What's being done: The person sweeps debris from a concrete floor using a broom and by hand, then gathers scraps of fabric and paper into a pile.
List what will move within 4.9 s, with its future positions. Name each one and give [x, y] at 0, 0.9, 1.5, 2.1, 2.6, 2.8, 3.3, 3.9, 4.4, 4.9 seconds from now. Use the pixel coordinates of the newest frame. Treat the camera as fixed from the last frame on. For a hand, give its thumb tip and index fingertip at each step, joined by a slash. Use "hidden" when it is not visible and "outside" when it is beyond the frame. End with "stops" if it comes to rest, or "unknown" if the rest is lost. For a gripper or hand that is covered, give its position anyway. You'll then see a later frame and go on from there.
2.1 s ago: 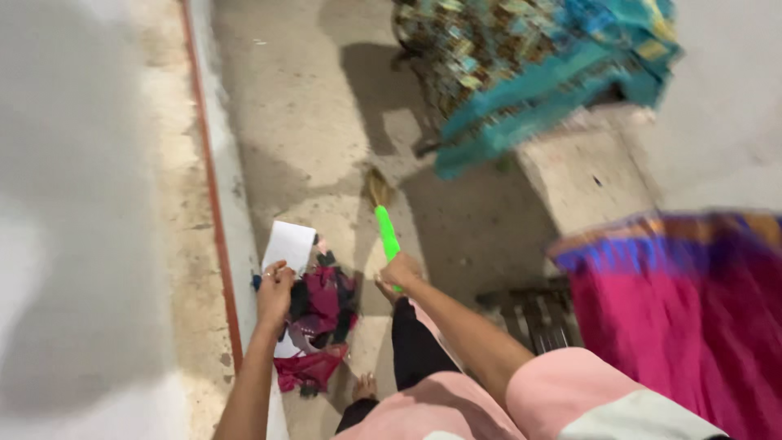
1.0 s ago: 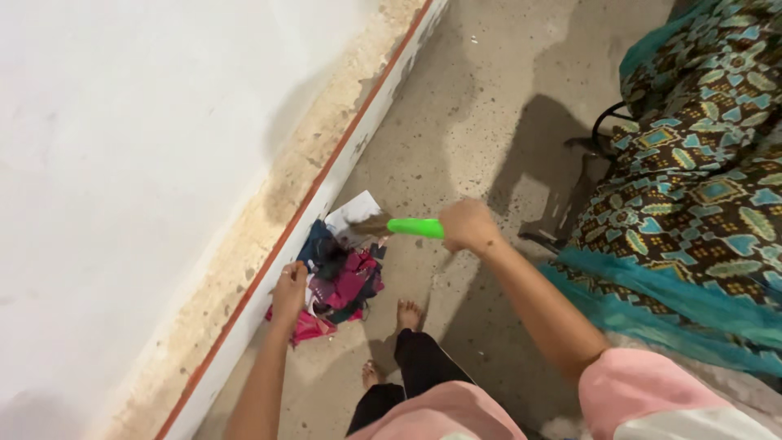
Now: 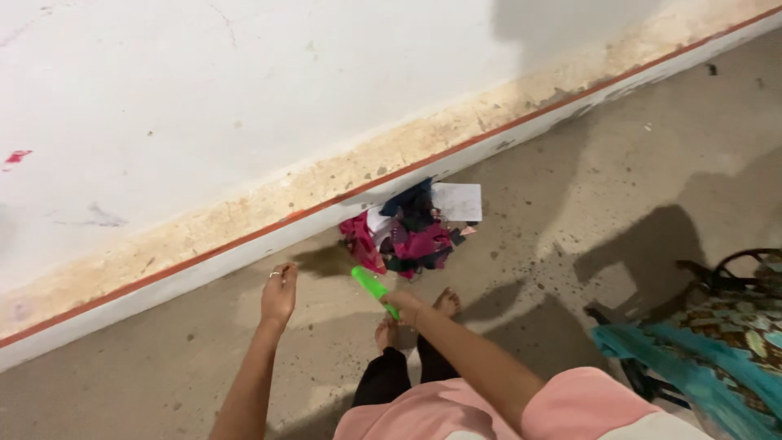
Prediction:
grass broom with green handle: [362, 276] [503, 198] [573, 202] [573, 196] [572, 211] [581, 234] [600, 352] outside outside [531, 322]
left hand: [292, 272]/[292, 271] [508, 184]/[499, 172] [642, 172]/[619, 151] [520, 230]/[508, 211] [520, 241]/[519, 212] [507, 250]/[514, 224] [426, 257]/[441, 241] [424, 280]/[415, 277] [486, 253]/[476, 253] [481, 243]/[481, 234]
right hand: [374, 295]/[377, 299] [511, 182]/[498, 194] [534, 197]/[534, 194] [599, 174]/[592, 181] [533, 226]/[542, 218] [529, 252]/[549, 234] [539, 336]/[580, 336] [590, 439]/outside [556, 365]/[572, 392] [515, 306]/[529, 324]

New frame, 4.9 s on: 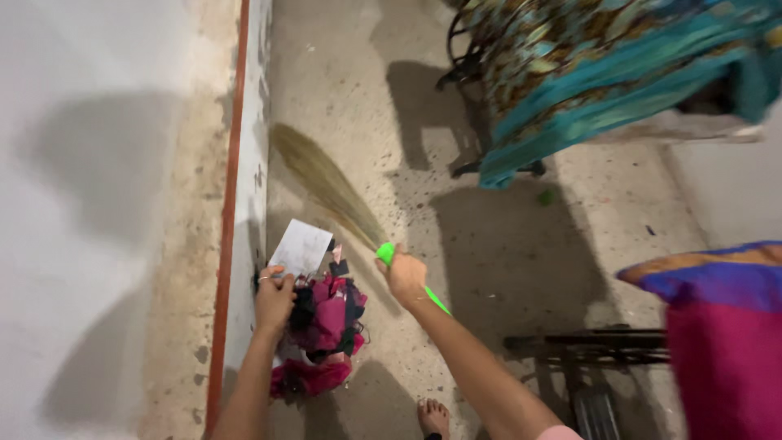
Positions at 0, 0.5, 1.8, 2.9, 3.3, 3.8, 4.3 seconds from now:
grass broom with green handle: [391, 257] [384, 269] [387, 303] stops
bunch of mixed fabric scraps: [325, 315] [325, 315] [312, 333] [324, 331] [324, 331] [323, 326] [327, 323]
blue fabric strip: [281, 372] [281, 372] [281, 372] [310, 315] [312, 308] [336, 341] [324, 358]
left hand: [293, 276]/[283, 272] [292, 317]/[284, 311] [280, 341]/[272, 330] [300, 310]/[306, 301] [292, 325]/[286, 322] [298, 312]/[268, 305] [320, 305]/[318, 304]
right hand: [376, 261]/[398, 253] [375, 274]/[388, 266] [330, 313]/[332, 295] [318, 311]/[318, 288] [353, 273]/[351, 276] [332, 310]/[350, 280] [328, 324]/[328, 295]

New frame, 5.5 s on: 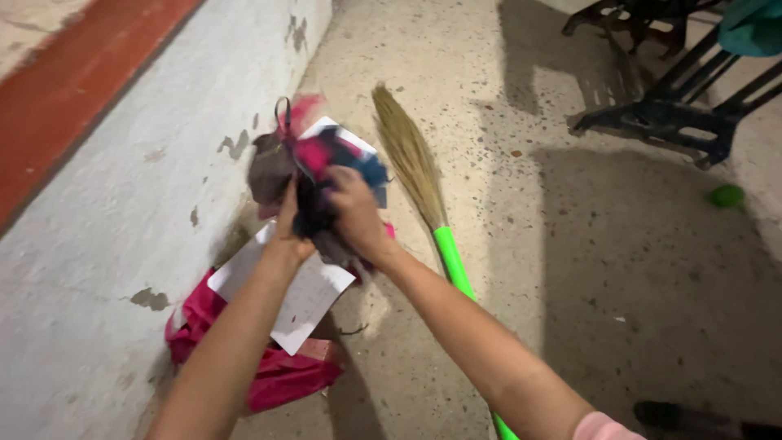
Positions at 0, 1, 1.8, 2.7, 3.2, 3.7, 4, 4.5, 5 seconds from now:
bunch of mixed fabric scraps: [313, 183] [294, 169] [287, 160] [250, 226] [254, 216] [276, 195] [331, 199] [302, 174] [260, 208]
large bright pink cloth: [269, 369] [269, 369] [269, 369] [262, 374] [297, 304] [411, 184] [365, 196] [343, 139] [434, 182]
blue fabric strip: [364, 174] [328, 186] [280, 181] hidden hidden hidden hidden hidden hidden
left hand: [289, 178]/[320, 175] [237, 148]/[265, 132] [279, 161]/[296, 157] [238, 231]/[253, 191] [239, 225]/[245, 188] [272, 199]/[249, 179] [323, 175]/[343, 183] [289, 167]/[287, 168] [252, 194]/[250, 199]
right hand: [337, 204]/[329, 197] [317, 171]/[308, 156] [310, 157]/[301, 128] [255, 404]/[208, 339] [290, 260]/[269, 254] [422, 92]/[387, 123] [367, 169]/[348, 122] [390, 151]/[395, 103] [509, 140]/[504, 126]

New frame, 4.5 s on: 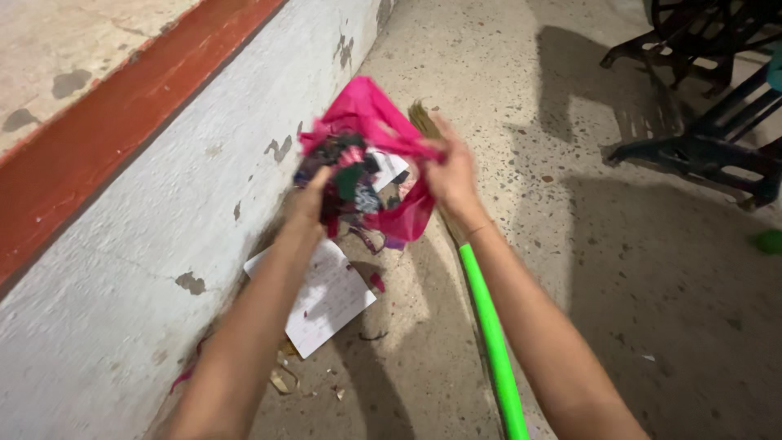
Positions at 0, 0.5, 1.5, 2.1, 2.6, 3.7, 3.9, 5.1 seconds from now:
bunch of mixed fabric scraps: [340, 177] [298, 205] [322, 211] [304, 210] [280, 232] [332, 221] [332, 219] [307, 200]
large bright pink cloth: [385, 147] [465, 194] [446, 213] [504, 230] stops
pale gold ribbon scrap: [283, 376] [283, 376] [283, 376] [283, 376] [276, 353] [331, 193] [337, 189] [320, 170]
small pink and purple fabric scrap: [388, 223] [388, 223] [388, 223] [388, 223] [388, 223] hidden hidden [401, 234]
left hand: [329, 170]/[326, 170] [291, 192]/[288, 197] [306, 195]/[316, 203] [287, 190]/[281, 189] [291, 237]/[256, 206] [327, 202]/[337, 212] [326, 198]/[338, 203] [291, 194]/[305, 189]
right hand: [426, 162]/[435, 118] [540, 161]/[536, 147] [486, 206]/[479, 202] [454, 204]/[490, 196] [286, 376]/[263, 319] [346, 199]/[346, 188] [346, 207]/[346, 185] [349, 225]/[355, 204]

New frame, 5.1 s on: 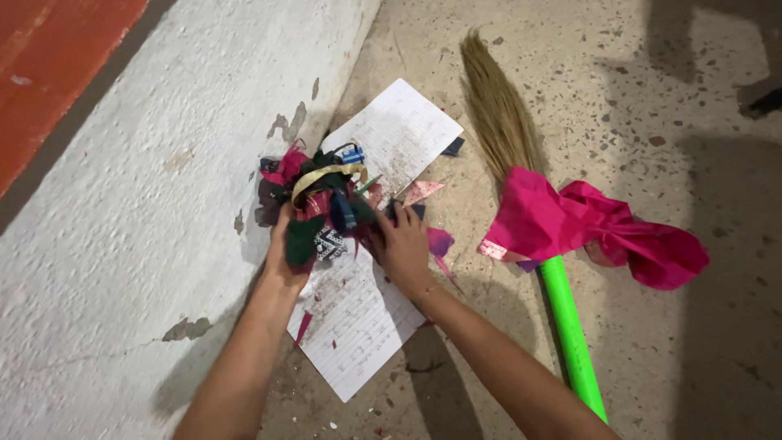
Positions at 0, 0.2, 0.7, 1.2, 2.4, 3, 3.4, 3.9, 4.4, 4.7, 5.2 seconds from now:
bunch of mixed fabric scraps: [313, 205] [309, 203] [351, 226] [362, 234] [387, 237] [385, 208] [311, 199] [365, 213] [351, 244] [423, 248] [389, 216]
small pink and purple fabric scrap: [437, 242] [438, 246] [395, 218] [437, 212] hidden [414, 173] [333, 159] [396, 169] [452, 215] [498, 253] [449, 175]
left hand: [290, 201]/[309, 190] [288, 199]/[306, 187] [359, 218]/[353, 208] [365, 226]/[362, 206] [369, 236]/[375, 222] [350, 205]/[362, 190] [292, 194]/[288, 189] [336, 208]/[352, 197] [358, 234]/[352, 215] [411, 249]/[412, 223] [381, 216]/[371, 195]
right hand: [369, 235]/[376, 207] [398, 233]/[394, 222] [405, 191]/[391, 171] [399, 209]/[416, 152] [428, 224]/[409, 209] [403, 214]/[379, 212] [441, 245]/[454, 230] [370, 278]/[386, 225] [402, 239]/[398, 254] [465, 172]/[458, 185] [383, 242]/[375, 235]

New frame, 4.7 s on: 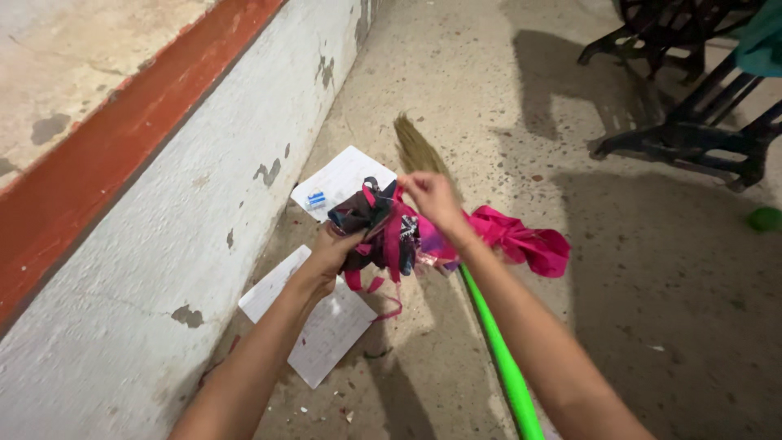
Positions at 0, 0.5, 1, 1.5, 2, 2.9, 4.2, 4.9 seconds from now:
bunch of mixed fabric scraps: [376, 232] [352, 221] [337, 235] [344, 237] [335, 226] [368, 260] [368, 269] [385, 335]
large bright pink cloth: [503, 237] [503, 237] [488, 232] [482, 231] [479, 237] [390, 236] [406, 256] [393, 285]
small pink and purple fabric scrap: [430, 238] [394, 192] hidden hidden hidden hidden hidden hidden
left hand: [368, 231]/[368, 215] [346, 217]/[339, 205] [337, 229]/[326, 218] [345, 236]/[338, 224] [337, 225]/[331, 214] [382, 254]/[384, 247] [368, 242]/[382, 249] [392, 301]/[394, 305]
right hand: [398, 178]/[396, 190] [349, 242]/[343, 238] [451, 226]/[458, 216] [474, 212]/[477, 209] [477, 204]/[482, 208] [346, 160]/[362, 107] [401, 201]/[368, 227] [381, 202]/[366, 193]

